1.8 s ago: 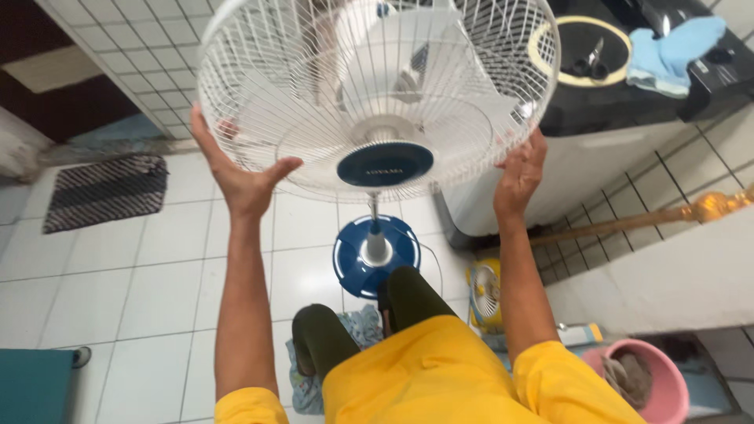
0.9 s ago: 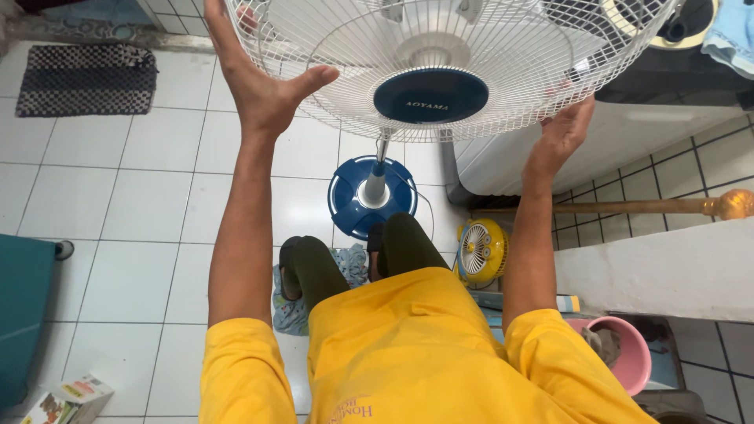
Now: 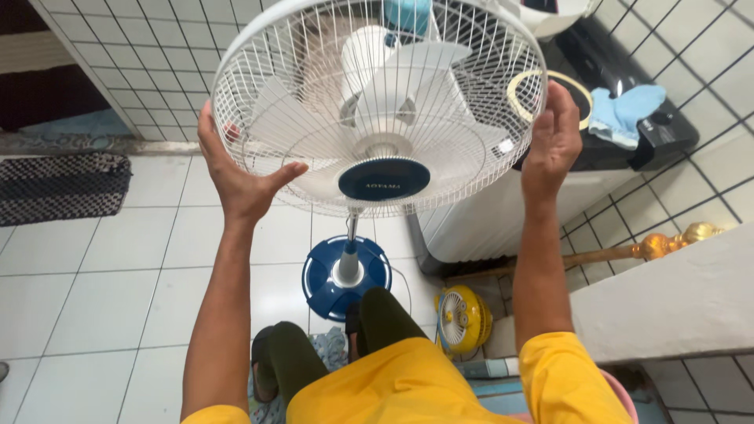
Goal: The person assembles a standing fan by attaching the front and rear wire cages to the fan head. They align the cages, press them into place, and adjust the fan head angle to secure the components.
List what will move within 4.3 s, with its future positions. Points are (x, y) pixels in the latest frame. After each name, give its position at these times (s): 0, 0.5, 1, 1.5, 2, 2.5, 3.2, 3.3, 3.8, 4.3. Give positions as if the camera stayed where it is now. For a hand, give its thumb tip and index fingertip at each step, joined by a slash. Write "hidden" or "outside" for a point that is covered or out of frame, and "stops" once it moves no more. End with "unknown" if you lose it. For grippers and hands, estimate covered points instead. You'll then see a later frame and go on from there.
left hand: (308, 166)/(212, 103) (308, 166)/(211, 105) (309, 165)/(211, 106) (314, 164)/(215, 108) (312, 168)/(217, 137) (343, 211)/(314, 196) (351, 203)/(322, 187) (352, 203)/(321, 188) (355, 203)/(322, 188) (358, 204)/(325, 188)
right hand: (547, 114)/(549, 87) (530, 51)/(524, 48) (531, 48)/(529, 48) (443, 1)/outside outside outside outside outside outside outside

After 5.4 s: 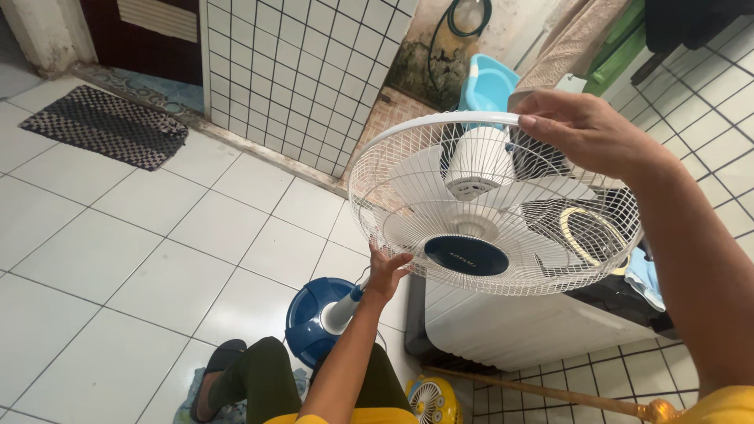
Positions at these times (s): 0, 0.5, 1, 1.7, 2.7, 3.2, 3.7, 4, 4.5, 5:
left hand: (409, 258)/(380, 229) (409, 259)/(380, 231) (413, 258)/(384, 227) (410, 255)/(380, 233) (408, 261)/(381, 231) (414, 260)/(385, 230) (420, 258)/(389, 236) (418, 257)/(386, 239) (420, 257)/(387, 237) (397, 255)/(370, 240)
right hand: (524, 123)/(511, 117) (518, 133)/(511, 126) (520, 135)/(518, 126) (517, 124)/(517, 117) (504, 142)/(499, 127) (514, 131)/(521, 122) (513, 123)/(522, 120) (519, 118)/(529, 118) (506, 143)/(538, 129) (494, 172)/(546, 132)

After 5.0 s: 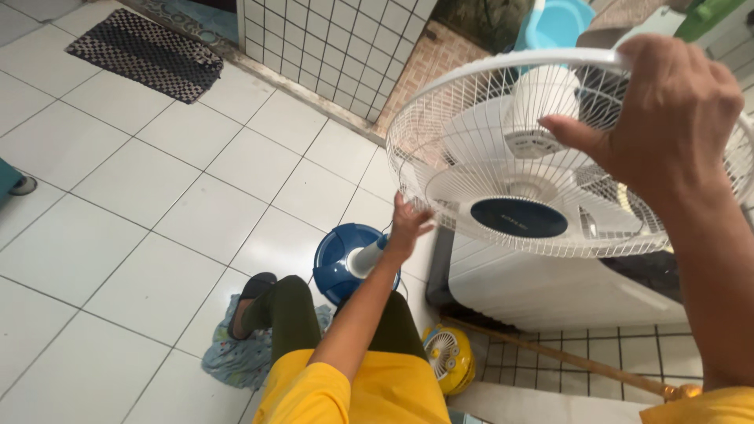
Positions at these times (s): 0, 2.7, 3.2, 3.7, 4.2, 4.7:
white standing fan with wire cage and blue base: (530, 171) (527, 180) (537, 182) (530, 182) (553, 183) (549, 184)
left hand: (428, 209)/(400, 191) (387, 151)/(393, 136) (394, 148)/(396, 142) (391, 143)/(392, 140) (428, 199)/(392, 121) (434, 194)/(380, 117)

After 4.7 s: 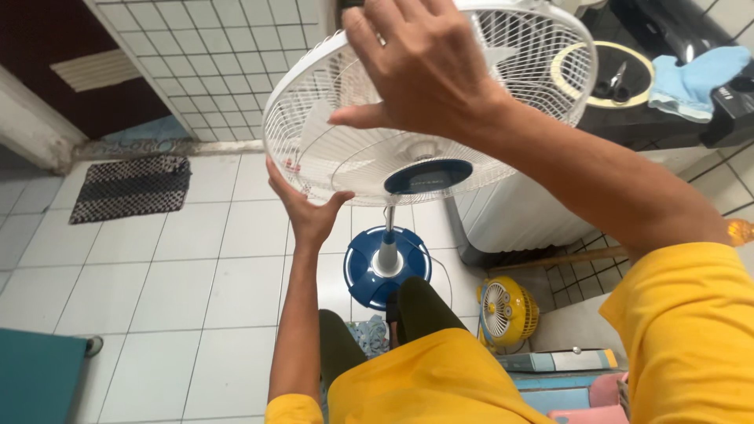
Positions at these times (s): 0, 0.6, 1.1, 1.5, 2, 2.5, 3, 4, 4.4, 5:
white standing fan with wire cage and blue base: (424, 135) (421, 135) (418, 136) (415, 136) (412, 145) stops
left hand: (354, 193)/(266, 159) (351, 190)/(264, 160) (348, 192)/(263, 160) (347, 194)/(263, 159) (344, 199)/(261, 162) (345, 199)/(262, 160) (345, 201)/(258, 157) (346, 203)/(260, 162) (329, 213)/(258, 190) (394, 279)/(419, 267)
right hand: (344, 116)/(371, 24) (324, 121)/(361, 21) (342, 120)/(346, 34) (642, 75)/(631, 57) (555, 169)/(543, 148) (540, 173)/(530, 156) (544, 175)/(534, 156) (551, 185)/(538, 170) (537, 212)/(525, 199) (394, 313)/(383, 282)

